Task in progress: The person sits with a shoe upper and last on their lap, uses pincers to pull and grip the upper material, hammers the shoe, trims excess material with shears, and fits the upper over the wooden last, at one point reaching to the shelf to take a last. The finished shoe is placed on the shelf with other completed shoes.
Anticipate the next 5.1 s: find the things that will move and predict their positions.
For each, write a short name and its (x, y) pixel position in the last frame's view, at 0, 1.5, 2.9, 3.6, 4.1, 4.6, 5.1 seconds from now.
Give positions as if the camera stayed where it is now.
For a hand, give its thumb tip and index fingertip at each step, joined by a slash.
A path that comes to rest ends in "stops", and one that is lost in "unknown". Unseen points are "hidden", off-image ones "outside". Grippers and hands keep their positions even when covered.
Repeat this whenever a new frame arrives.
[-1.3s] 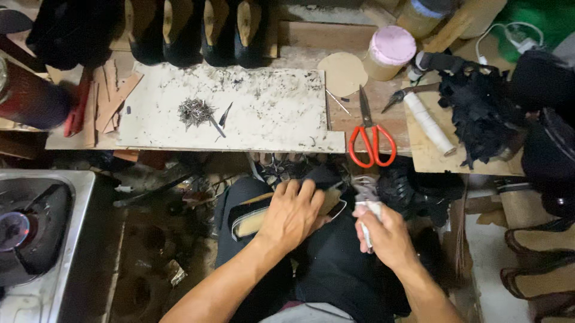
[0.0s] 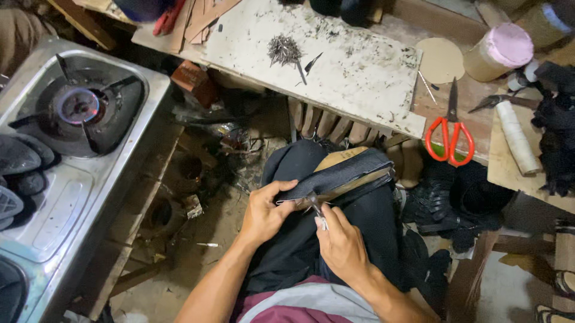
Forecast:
black shoe upper on wooden last: (334, 178) (342, 182) (322, 219) (353, 227) (355, 226) (357, 227) (362, 233)
metal pincers with white-wrapped handles: (318, 214) (319, 243) (350, 121) (383, 213) (392, 221) (392, 223) (395, 228)
left hand: (292, 201)/(293, 183) (298, 224)/(315, 185) (322, 208)/(314, 174) (362, 216)/(365, 177) (362, 204)/(360, 176) (367, 197)/(370, 177) (374, 211)/(375, 183)
right hand: (320, 222)/(322, 206) (322, 245)/(312, 238) (354, 126)/(351, 132) (398, 225)/(386, 196) (391, 228)/(383, 220) (407, 233)/(388, 194) (411, 237)/(398, 203)

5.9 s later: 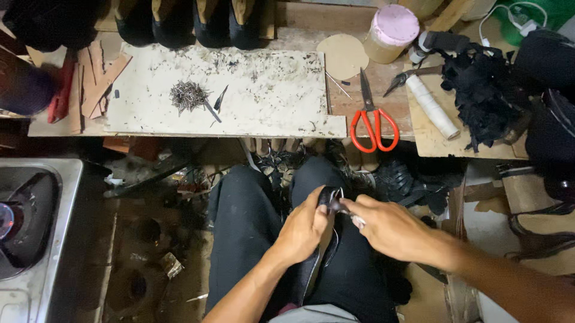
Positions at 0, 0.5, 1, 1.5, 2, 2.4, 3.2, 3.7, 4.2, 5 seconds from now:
black shoe upper on wooden last: (316, 244) (317, 243) (317, 244) (321, 248) (321, 251) (318, 253) (317, 256) (309, 259) (308, 261) (293, 252)
metal pincers with white-wrapped handles: (351, 215) (353, 219) (353, 225) (353, 231) (351, 237) (347, 238) (346, 247) (339, 250) (327, 256) (325, 285)
left hand: (322, 209)/(321, 188) (324, 209)/(323, 188) (328, 211)/(332, 187) (329, 211)/(335, 194) (327, 215)/(334, 202) (324, 218)/(328, 204) (324, 231)/(327, 209) (313, 233)/(317, 212) (305, 234)/(316, 219) (282, 206)/(298, 198)
right hand: (361, 229)/(340, 204) (358, 229)/(344, 199) (368, 232)/(349, 198) (365, 240)/(354, 207) (358, 246)/(352, 211) (355, 251)/(350, 217) (353, 262)/(349, 224) (341, 261)/(337, 229) (332, 271)/(335, 231) (371, 182)/(380, 162)

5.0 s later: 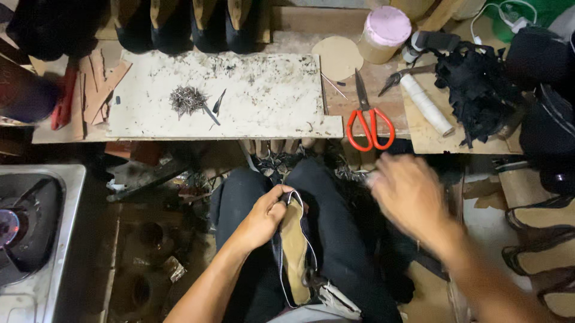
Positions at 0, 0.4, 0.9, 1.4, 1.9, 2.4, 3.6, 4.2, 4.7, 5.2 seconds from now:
black shoe upper on wooden last: (295, 249) (297, 234) (296, 235) (296, 234) (297, 237) (296, 233) (291, 235) (288, 242) (300, 245) (322, 252)
metal pincers with white-wrapped handles: (332, 296) (332, 296) (332, 296) (332, 296) (332, 296) (332, 296) (332, 296) (332, 296) (365, 252) (359, 257)
hammer with white-wrapped handle: (422, 100) (409, 83) (330, 203) (367, 228) (322, 212) (337, 229) (378, 168) (441, 128) stops
left hand: (283, 205)/(298, 197) (279, 168)/(304, 176) (270, 167)/(303, 177) (268, 164)/(305, 175) (262, 162)/(306, 174) (255, 161)/(303, 172) (278, 173)/(297, 176) (287, 206)/(291, 189) (303, 225)/(300, 202) (330, 251)/(323, 218)
right hand: (369, 178)/(377, 158) (399, 88)/(412, 61) (334, 225)/(339, 207) (339, 220)/(337, 214) (320, 228)/(326, 216) (329, 247)/(328, 234) (376, 195)/(385, 183) (360, 213)/(362, 201) (363, 267)/(341, 237) (367, 269)/(356, 264)

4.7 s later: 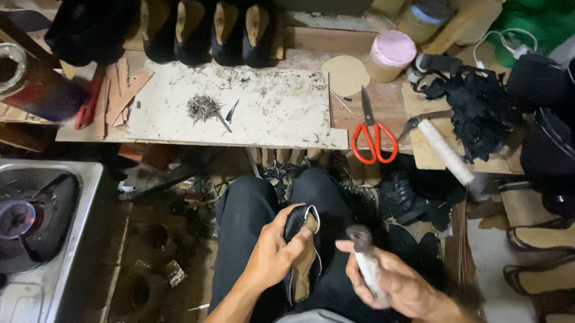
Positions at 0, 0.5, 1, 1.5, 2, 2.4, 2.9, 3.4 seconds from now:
black shoe upper on wooden last: (303, 251) (324, 259) (322, 248) (288, 198) (290, 227) (292, 227) (290, 230) (289, 233)
metal pincers with white-wrapped handles: (367, 262) (360, 266) (354, 254) (320, 215) (328, 251) (334, 238) (328, 247) (321, 256)
left hand: (306, 232)/(305, 210) (332, 259)/(326, 226) (328, 250)/(319, 216) (276, 206)/(281, 177) (292, 235)/(288, 202) (303, 242)/(297, 202) (289, 237)/(288, 209) (281, 242)/(280, 216)
right hand: (364, 277)/(343, 247) (368, 278)/(357, 273) (357, 263)/(345, 227) (335, 220)/(313, 187) (329, 260)/(318, 250) (359, 246)/(323, 210) (347, 262)/(321, 222) (334, 270)/(309, 231)

